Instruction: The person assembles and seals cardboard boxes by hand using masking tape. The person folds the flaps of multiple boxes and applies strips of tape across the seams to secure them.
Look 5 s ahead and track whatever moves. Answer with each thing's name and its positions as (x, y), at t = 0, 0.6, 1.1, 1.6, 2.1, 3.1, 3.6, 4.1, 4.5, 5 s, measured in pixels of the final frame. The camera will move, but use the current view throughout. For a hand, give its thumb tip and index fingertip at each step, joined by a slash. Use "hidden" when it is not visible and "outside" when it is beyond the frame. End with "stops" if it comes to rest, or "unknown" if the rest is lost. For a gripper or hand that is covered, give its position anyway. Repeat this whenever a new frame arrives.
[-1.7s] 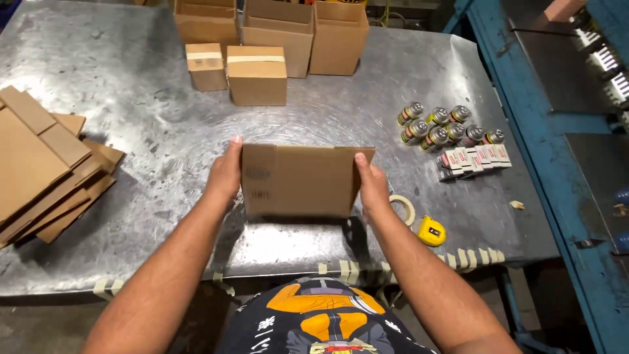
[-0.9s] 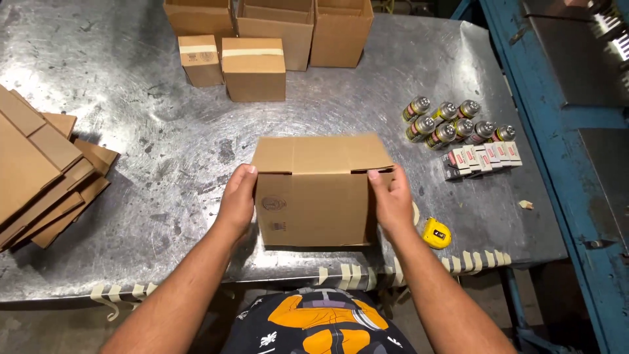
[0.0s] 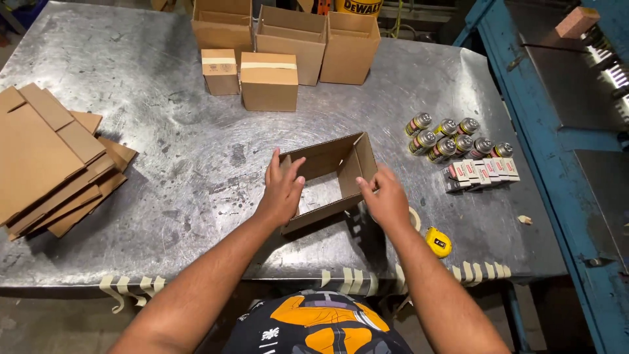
brown cardboard box: (326, 184) (320, 189) (321, 190) (316, 191) (318, 193) (316, 193) (318, 191) (319, 188) (315, 188) (314, 190)
strip of masking tape: (325, 279) (325, 279) (325, 279) (325, 279) (325, 279) (325, 279) (329, 297) (333, 246) (352, 206) (330, 179)
left hand: (302, 179)/(305, 159) (295, 175)/(293, 148) (306, 209)/(292, 184) (320, 223)/(333, 177) (319, 222)/(335, 184) (326, 221)/(333, 181) (329, 220)/(333, 182) (328, 220)/(334, 181) (324, 219)/(332, 184) (311, 220)/(321, 182)
right hand: (360, 180)/(374, 191) (332, 210)/(345, 193) (332, 192)/(361, 168) (329, 221)/(349, 172) (336, 221)/(368, 194) (317, 295)/(325, 293) (332, 310)/(328, 307) (334, 253)/(330, 248) (352, 212)/(349, 211) (328, 178)/(323, 174)

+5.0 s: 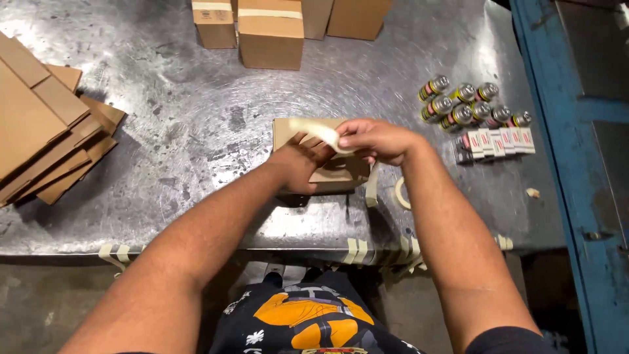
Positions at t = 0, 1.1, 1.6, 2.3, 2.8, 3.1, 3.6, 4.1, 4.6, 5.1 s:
strip of masking tape: (339, 145) (311, 149) (309, 148) (310, 149) (310, 151) (313, 154) (331, 147) (340, 144) (336, 148) (330, 149)
left hand: (316, 188)/(328, 147) (272, 133)/(268, 128) (258, 138)/(249, 133) (268, 144)/(261, 143) (250, 147)/(244, 133) (299, 131)/(298, 113) (299, 135)/(296, 116) (301, 136)/(296, 116) (310, 141)/(295, 117) (308, 142)/(294, 116)
right hand: (338, 144)/(332, 139) (302, 146)/(304, 146) (301, 145)/(299, 144) (302, 145)/(301, 145) (302, 145)/(301, 145) (300, 148)/(300, 146) (362, 138)/(366, 140) (387, 140)/(384, 140) (381, 144)/(380, 142) (365, 151)/(364, 149)

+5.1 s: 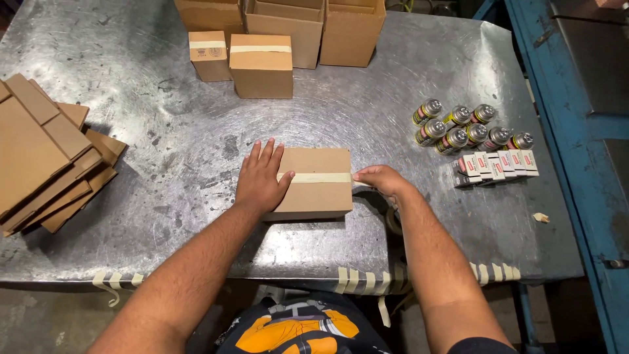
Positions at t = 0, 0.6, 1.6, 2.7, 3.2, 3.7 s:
right hand: (354, 178)/(355, 176) (367, 186)/(364, 180) (362, 184)/(364, 183) (360, 194)/(364, 175) (362, 182)/(353, 165) (347, 169)/(340, 171)

